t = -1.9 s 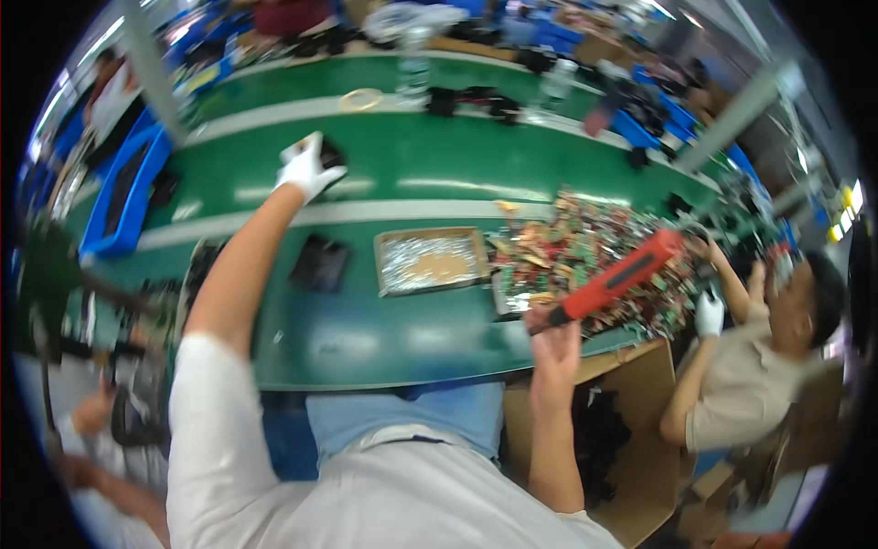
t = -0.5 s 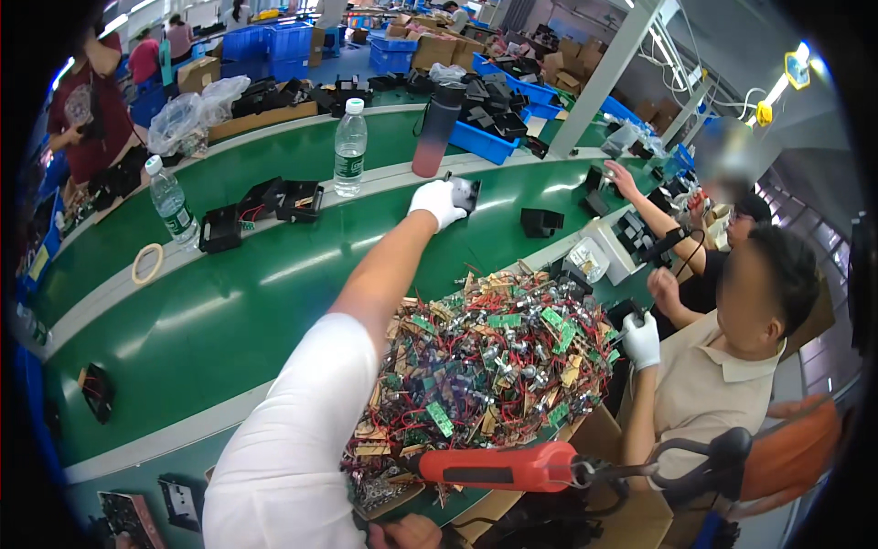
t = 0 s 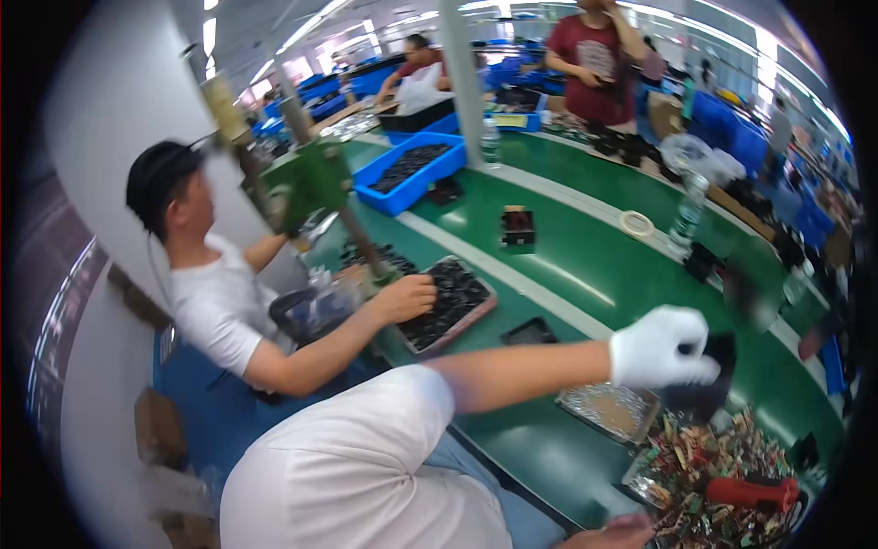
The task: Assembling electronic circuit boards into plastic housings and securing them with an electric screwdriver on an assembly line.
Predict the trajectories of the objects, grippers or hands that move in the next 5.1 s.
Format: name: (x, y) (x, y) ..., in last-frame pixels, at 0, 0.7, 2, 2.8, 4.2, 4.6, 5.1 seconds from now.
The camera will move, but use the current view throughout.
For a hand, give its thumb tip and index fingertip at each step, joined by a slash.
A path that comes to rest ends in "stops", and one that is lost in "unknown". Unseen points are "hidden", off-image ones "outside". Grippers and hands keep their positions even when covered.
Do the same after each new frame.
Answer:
black plastic housing: (702, 377) (544, 481) (544, 456) (550, 461) (550, 459) (543, 471) (548, 457)
small circuit board with red wires: hidden hidden hidden (717, 432) (601, 454) (594, 470) (582, 441)
left hand: (702, 373)/(684, 357) (528, 475)/(541, 458) (525, 485)/(559, 418) (521, 488)/(569, 426) (522, 483)/(552, 413) (516, 490)/(553, 447) (518, 492)/(533, 473)
right hand: (625, 506)/(625, 498) (533, 490)/(556, 491) (647, 482)/(662, 467) (731, 427)/(744, 420) (543, 505)/(547, 502) (523, 505)/(522, 503) (554, 503)/(556, 502)

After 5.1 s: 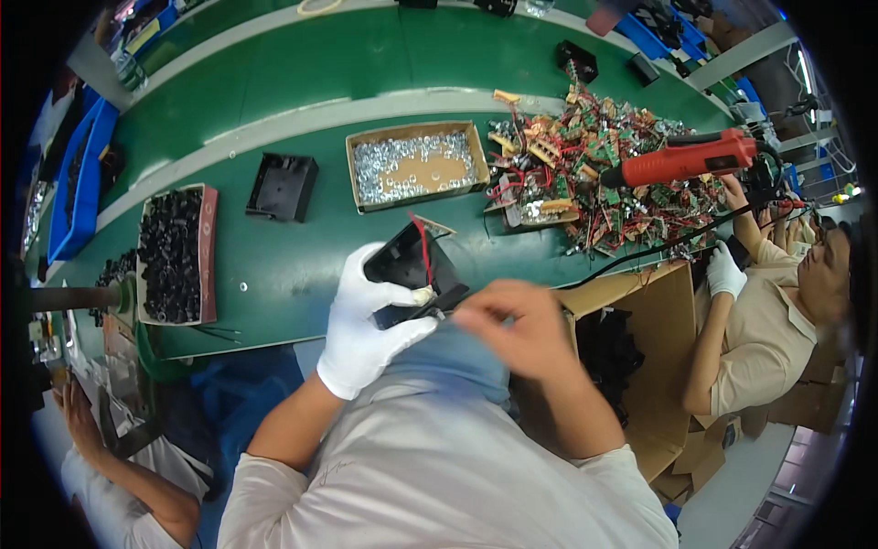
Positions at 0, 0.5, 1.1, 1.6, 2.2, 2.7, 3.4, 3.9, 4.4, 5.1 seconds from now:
red electric screwdriver: (682, 161) (682, 161) (682, 161) (682, 161) (682, 161) (682, 161) (682, 161) (682, 161) (682, 161) (659, 324)
black plastic housing: (416, 272) (412, 280) (422, 267) (419, 270) (419, 271) (411, 272) (400, 256) (414, 261) (390, 257) (412, 251)
small circuit board with red wires: (432, 225) (412, 227) (416, 211) (403, 215) (395, 218) (388, 223) (380, 213) (393, 216) (376, 210) (389, 213)
small metal washer: hidden hidden hidden (478, 262) (436, 275) (423, 279) (409, 259) hidden hidden hidden
small metal nut: hidden hidden hidden hidden hidden hidden (424, 168) (427, 267) (398, 258) (422, 257)
left hand: (428, 331)/(420, 299) (412, 301)/(420, 294) (410, 289)/(425, 285) (403, 284)/(420, 268) (410, 292)/(423, 283) (398, 289)/(415, 283) (388, 274)/(403, 262) (402, 280)/(416, 273) (392, 288)/(396, 262) (414, 287)/(419, 272)
right hand: (472, 305)/(472, 302) (547, 212)/(550, 209) (559, 211)/(557, 203) (492, 267)/(486, 257) (453, 264)/(451, 251) (407, 175)/(409, 169) (428, 177)/(426, 172) (442, 271)/(437, 261) (604, 188)/(620, 186) (666, 298)/(664, 257)

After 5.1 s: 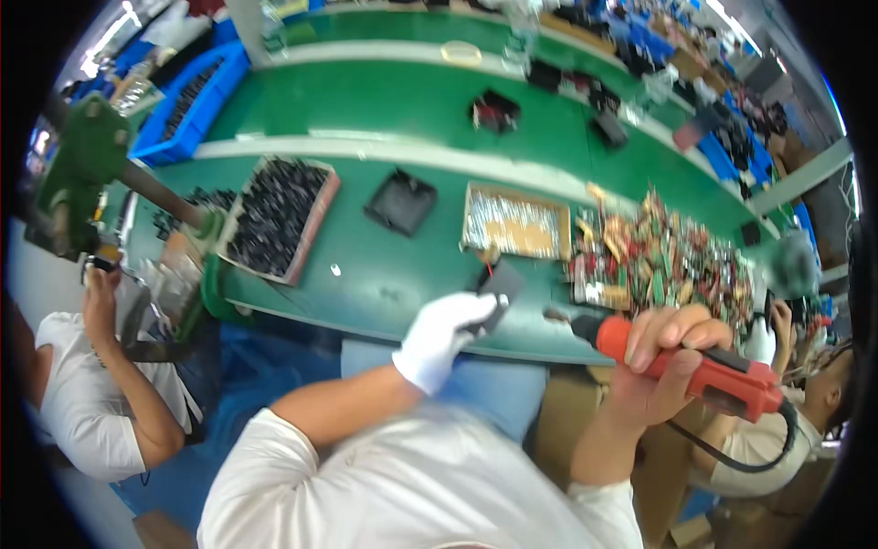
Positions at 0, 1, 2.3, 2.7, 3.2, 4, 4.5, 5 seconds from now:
red electric screwdriver: (679, 360) (617, 354) (719, 276) stops
black plastic housing: (495, 292) (500, 300) (482, 155) (450, 90) (393, 100) stops
black plastic housing: (608, 128) (608, 128) (608, 128) (608, 128) (524, 82) (523, 312) (511, 354) (487, 322)
small circuit board with red wires: (490, 255) (495, 260) (512, 127) (466, 76) (410, 78) stops
left hand: (489, 321)/(494, 311) (502, 308)/(509, 327) (459, 213)/(467, 131) (428, 123)/(416, 78) (477, 96)/(482, 89) (493, 299)/(516, 272) (486, 382)/(530, 332) (473, 367)/(494, 318)
right hand: (686, 347)/(688, 325) (605, 395)/(599, 355) (588, 332)/(608, 318) (544, 326)/(547, 322) (543, 326)/(546, 321) (519, 322)/(535, 310) (516, 352)/(520, 347) (602, 335)/(606, 317)

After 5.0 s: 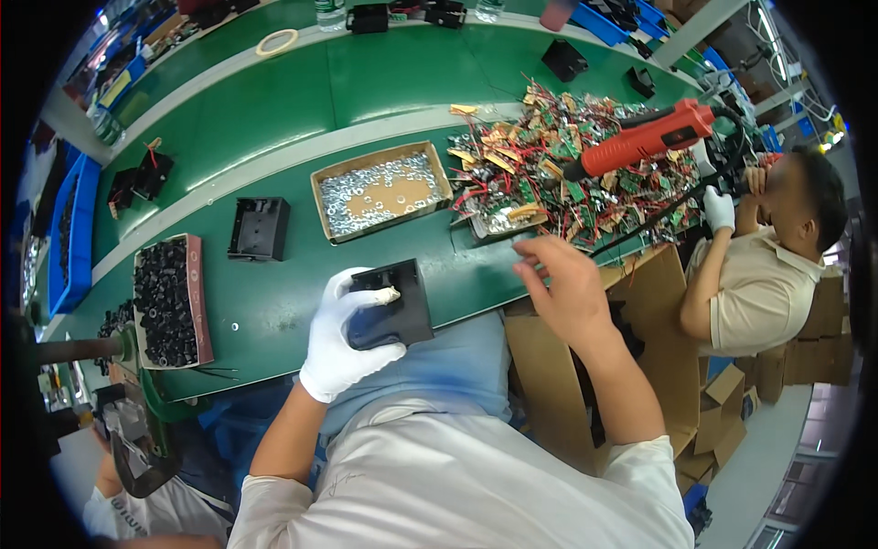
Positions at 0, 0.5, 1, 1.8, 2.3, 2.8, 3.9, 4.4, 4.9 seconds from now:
black plastic housing: (390, 305) (385, 310) (386, 309) (386, 310) (388, 307) (381, 312) (383, 325) (382, 304) (404, 323)
green circuit board with red wires: hidden hidden hidden hidden (478, 194) (472, 194) (406, 322) (364, 248) (388, 275)
left hand: (400, 356)/(394, 298) (409, 356)/(397, 299) (408, 354)/(398, 300) (409, 353)/(399, 300) (410, 352)/(398, 297) (410, 344)/(366, 258) (421, 364)/(391, 286) (421, 353)/(367, 290) (385, 374)/(390, 339)
right hand: (525, 259)/(521, 238) (493, 172)/(485, 167) (485, 149)/(485, 141) (532, 114)/(524, 96) (488, 197)/(479, 182) (496, 219)/(477, 189) (426, 326)/(420, 309) (425, 350)/(417, 350) (438, 364)/(425, 364)

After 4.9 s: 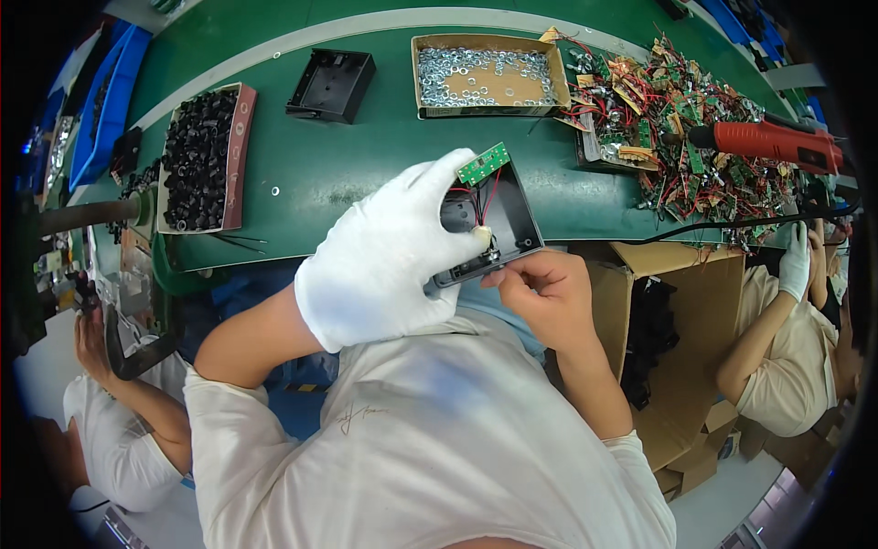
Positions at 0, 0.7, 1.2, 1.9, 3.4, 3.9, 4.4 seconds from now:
black plastic housing: (487, 224) (485, 231) (463, 213) (446, 181) (419, 148) (396, 156) hidden
green circuit board with red wires: (483, 165) (446, 185) (423, 181) (417, 159) (372, 156) (364, 159) hidden
small metal washer: hidden hidden hidden (514, 90) (434, 158) hidden hidden
left hand: (450, 278)/(469, 237) (473, 283)/(481, 239) (468, 270)/(469, 228) (420, 205)/(445, 184) (398, 175)/(419, 174) (388, 196)/(412, 169) (409, 196)/(436, 171)
right hand: (507, 282)/(493, 279) (501, 289)/(492, 284) (494, 271)/(489, 268) (531, 93)/(532, 85) (445, 155)/(449, 149) (368, 175)/(345, 90) (241, 261)/(208, 210)

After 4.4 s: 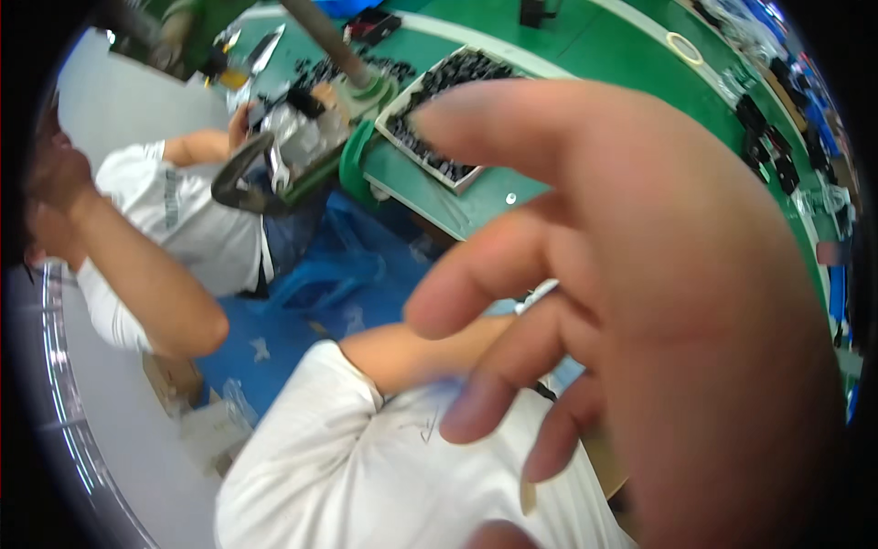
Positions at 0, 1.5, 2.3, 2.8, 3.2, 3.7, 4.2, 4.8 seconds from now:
black plastic housing: hidden (625, 286) (585, 273) (606, 260) (616, 280) (623, 274) (639, 286) (632, 295)
black plastic housing: (536, 11) (563, 52) (575, 84) stops
green circuit board with red wires: hidden (598, 260) (573, 252) (601, 237) (605, 262) (613, 253) (610, 260) (606, 262)
small metal washer: hidden hidden hidden (601, 272) (612, 292) (624, 282) hidden hidden
small metal nut: hidden hidden hidden hidden hidden hidden (645, 306) (638, 337)
left hand: (605, 283)/(628, 279) (607, 308)/(613, 305) (562, 288)/(570, 264) (584, 269)/(603, 256) (598, 294)/(609, 288) (602, 277)/(613, 274) (626, 305)/(628, 303) (626, 339)/(632, 311)
right hand: (540, 253)/(520, 179) (568, 70)/(569, 66) unknown

